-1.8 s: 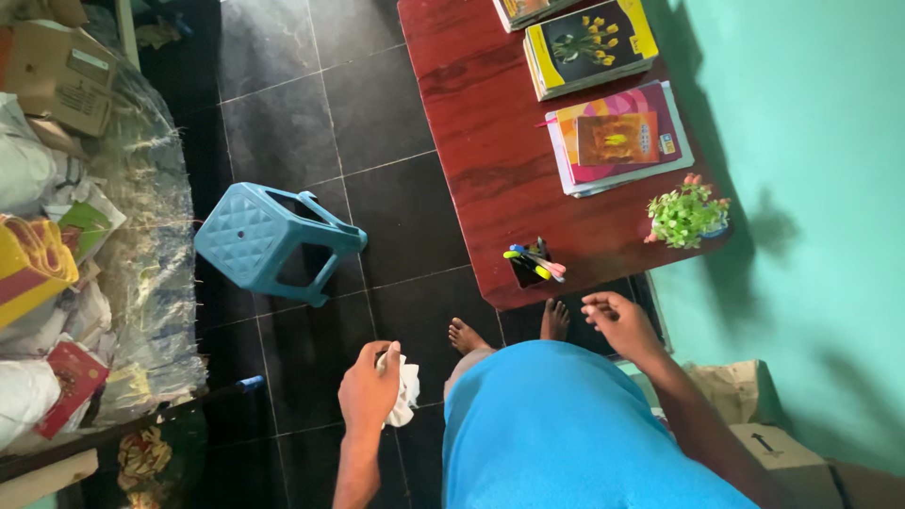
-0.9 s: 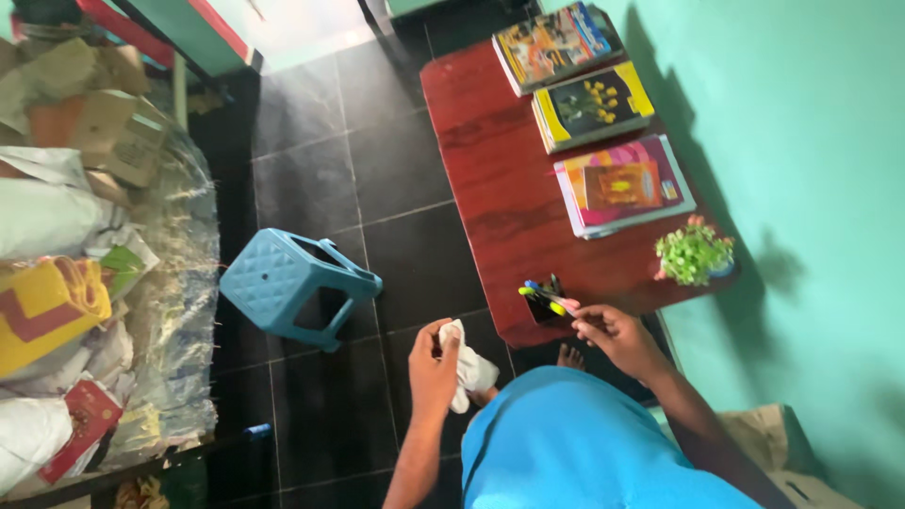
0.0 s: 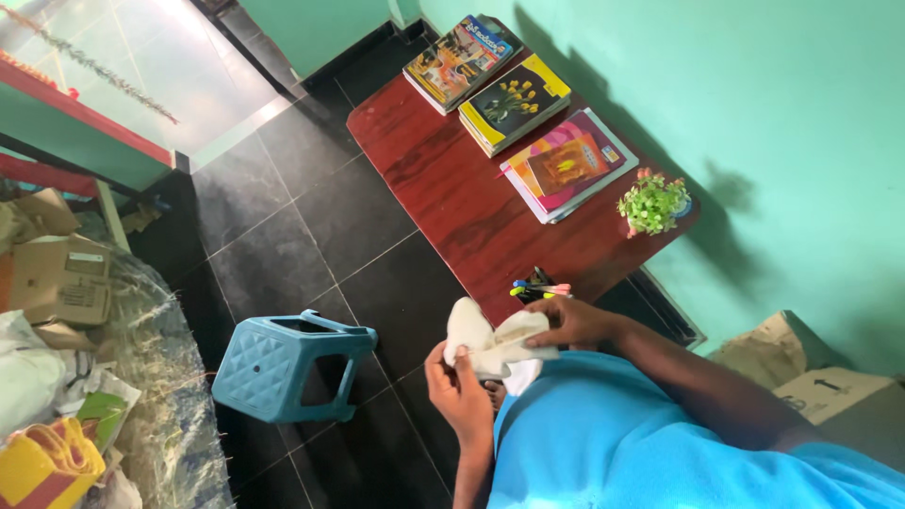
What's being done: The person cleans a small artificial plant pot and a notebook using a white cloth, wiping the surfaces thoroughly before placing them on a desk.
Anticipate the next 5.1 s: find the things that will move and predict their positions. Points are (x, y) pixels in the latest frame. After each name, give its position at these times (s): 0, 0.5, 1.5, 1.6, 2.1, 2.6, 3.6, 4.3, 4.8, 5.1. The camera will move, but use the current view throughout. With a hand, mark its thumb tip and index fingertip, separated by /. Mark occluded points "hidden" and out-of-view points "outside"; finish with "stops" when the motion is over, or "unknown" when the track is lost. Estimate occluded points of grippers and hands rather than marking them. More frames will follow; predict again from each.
white cloth: (498, 346) (519, 332) (619, 187) (628, 188) (637, 204) (612, 185) (611, 198) (614, 201) (603, 182) (596, 165)
pink and orange notebook: (568, 161) (568, 161) (568, 161) (568, 161) (568, 161) (568, 161) (568, 161) (574, 158) (579, 140) (516, 194)
small orange booklet: (567, 165) (567, 165) (567, 165) (567, 165) (567, 159) (511, 198) stops
left hand: (467, 350)/(462, 341) (519, 331)/(500, 307) (562, 179)/(546, 170) (564, 172)/(546, 150) (560, 174)/(537, 147) (500, 213)/(490, 217) (558, 176)/(534, 123) (565, 174)/(537, 139) (567, 156)/(550, 157) (526, 210)/(512, 203)
right hand: (535, 347)/(519, 328) (520, 325)/(501, 303) (630, 177)/(616, 169) (639, 178)/(625, 172) (643, 192)/(631, 184) (620, 181)/(605, 157) (614, 194)/(607, 177) (615, 191)/(609, 178) (615, 175)/(607, 157) (607, 154)/(602, 127)

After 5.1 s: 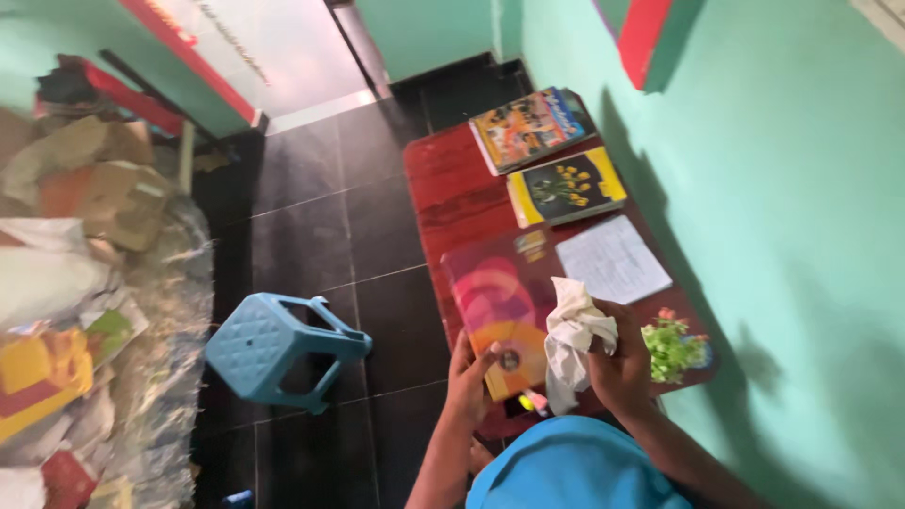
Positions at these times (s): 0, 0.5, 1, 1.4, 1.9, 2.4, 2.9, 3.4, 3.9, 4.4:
white cloth: (573, 339) (419, 373) (390, 332) (352, 388) (363, 361) (357, 366) (329, 412) (330, 418) (364, 366) (318, 405)
pink and orange notebook: (506, 311) (427, 384) (424, 410) (423, 383) (412, 414) (403, 420) (400, 397) (401, 397) (376, 407) (369, 393)
left hand: (497, 344)/(490, 327) (422, 433)/(424, 395) (409, 452)/(412, 424) (412, 446)/(392, 402) (394, 455)/(390, 420) (387, 463)/(382, 425) (383, 454)/(375, 419) (383, 456)/(380, 428) (366, 463)/(358, 424) (369, 459)/(360, 420)
right hand: (587, 334)/(592, 306) (431, 424)/(394, 387) (377, 376)/(338, 338) (382, 442)/(322, 410) (371, 396)/(324, 364) (375, 407)/(329, 374) (363, 455)/(299, 428) (363, 457)/(310, 428) (381, 378)/(359, 332) (359, 437)/(323, 399)

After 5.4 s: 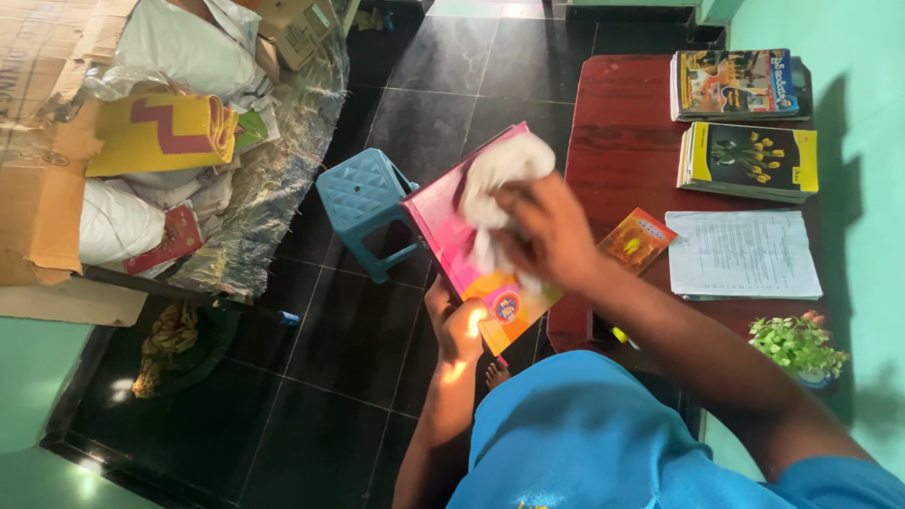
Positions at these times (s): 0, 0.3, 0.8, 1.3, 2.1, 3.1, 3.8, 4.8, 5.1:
white cloth: (501, 187) (503, 175) (488, 196) (462, 234) (496, 229) (488, 238) (477, 257) (460, 257) (458, 260)
pink and orange notebook: (488, 243) (492, 252) (493, 252) (498, 260) (518, 278) (526, 282) (502, 287) stops
left hand: (479, 304)/(480, 259) (488, 305)/(490, 270) (488, 313)/(488, 270) (484, 319)/(488, 279) (501, 336)/(507, 299) (514, 345)/(513, 337) (500, 350)/(494, 346) (487, 345)/(491, 322) (493, 343)/(494, 328)
right hand: (496, 234)/(490, 193) (499, 222)/(492, 183) (494, 238)/(473, 208) (475, 279)/(452, 249) (495, 264)/(490, 231) (480, 274)/(484, 246) (472, 293)/(472, 260) (464, 298)/(447, 270) (458, 298)/(446, 265)

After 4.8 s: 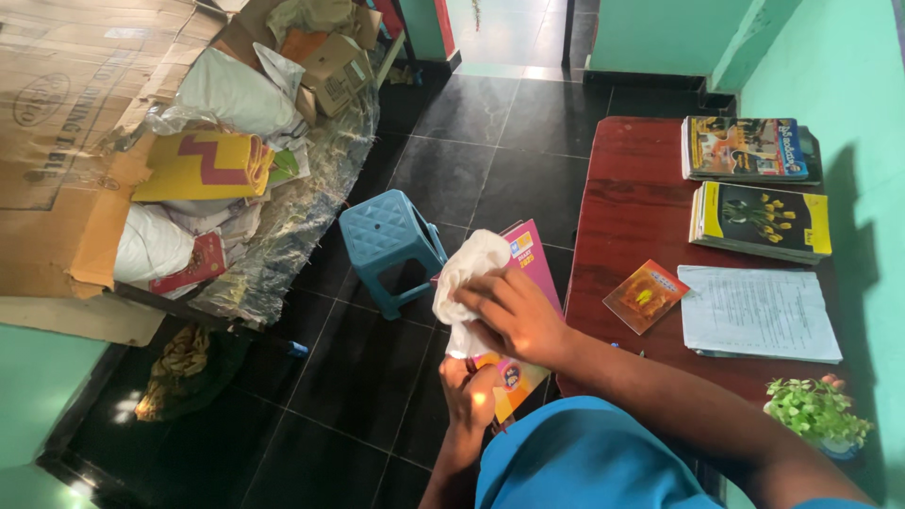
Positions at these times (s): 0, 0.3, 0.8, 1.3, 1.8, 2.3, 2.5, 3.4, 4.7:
white cloth: (468, 283) (466, 285) (473, 273) (470, 281) (496, 233) (492, 219) (482, 243) (473, 290) (509, 322)
left hand: (491, 372)/(495, 351) (497, 371)/(498, 357) (498, 362)/(503, 354) (486, 352)/(490, 311) (479, 356)/(488, 320) (484, 356)/(488, 318) (482, 358)/(488, 322) (478, 364)/(484, 325) (476, 363)/(481, 321)
right hand: (470, 323)/(455, 294) (464, 322)/(455, 288) (481, 312)/(463, 272) (471, 323)/(459, 295) (493, 267)/(480, 234) (495, 257)/(480, 222) (482, 288)/(467, 249) (484, 339)/(467, 306) (515, 357)/(504, 334)

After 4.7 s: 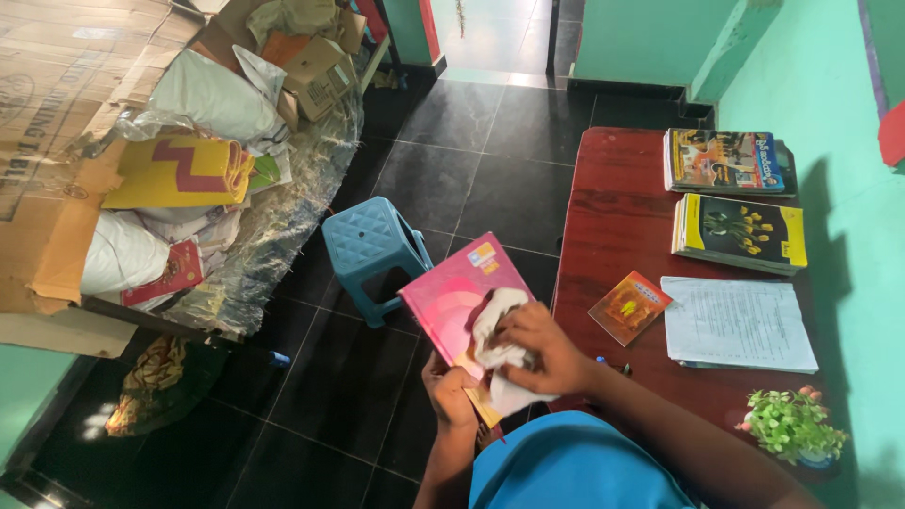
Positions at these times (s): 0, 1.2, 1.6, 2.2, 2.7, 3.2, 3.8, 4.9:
white cloth: (501, 336) (505, 311) (469, 305) (465, 296) (467, 307) (483, 318) (470, 313) (469, 320)
pink and orange notebook: (481, 325) (493, 340) (513, 341) (511, 342) (510, 340) (506, 354) stops
left hand: (467, 377)/(471, 334) (474, 386)/(485, 346) (488, 388)/(489, 343) (487, 382)/(498, 359) (486, 382)/(495, 362) (483, 391)/(493, 366) (477, 394)/(486, 369) (476, 394)/(487, 369)
right hand: (507, 373)/(495, 349) (504, 301)/(507, 263) (462, 355)/(432, 316) (447, 328)/(434, 275) (445, 332)/(435, 276) (465, 310)/(461, 272) (454, 302)/(454, 286) (453, 315)/(449, 295)

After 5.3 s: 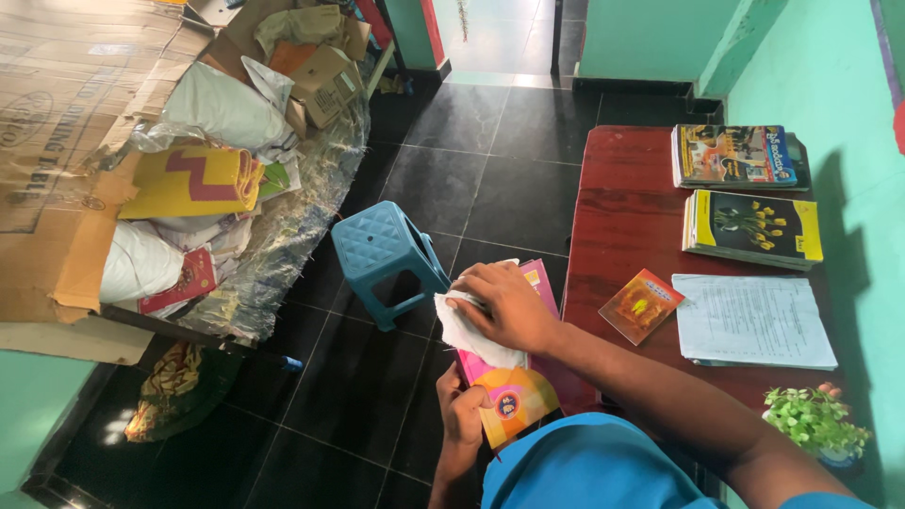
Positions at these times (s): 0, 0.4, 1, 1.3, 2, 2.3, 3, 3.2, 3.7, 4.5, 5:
white cloth: (472, 320) (470, 321) (472, 318) (470, 322) (473, 324) (474, 325) (477, 329) (473, 325) (465, 313) (460, 305) (464, 297)
pink and orange notebook: (515, 353) (514, 353) (515, 354) (514, 352) (519, 351) (516, 353) (519, 356) (515, 352) (501, 339) stops
right hand: (453, 307)/(454, 293) (455, 307)/(458, 294) (459, 299)/(460, 287) (456, 312)/(457, 295) (458, 303)/(457, 290) (460, 314)/(458, 295) (462, 304)/(466, 294) (462, 305)/(461, 282) (461, 336)/(448, 315) (458, 312)/(445, 291) (452, 319)/(444, 290)

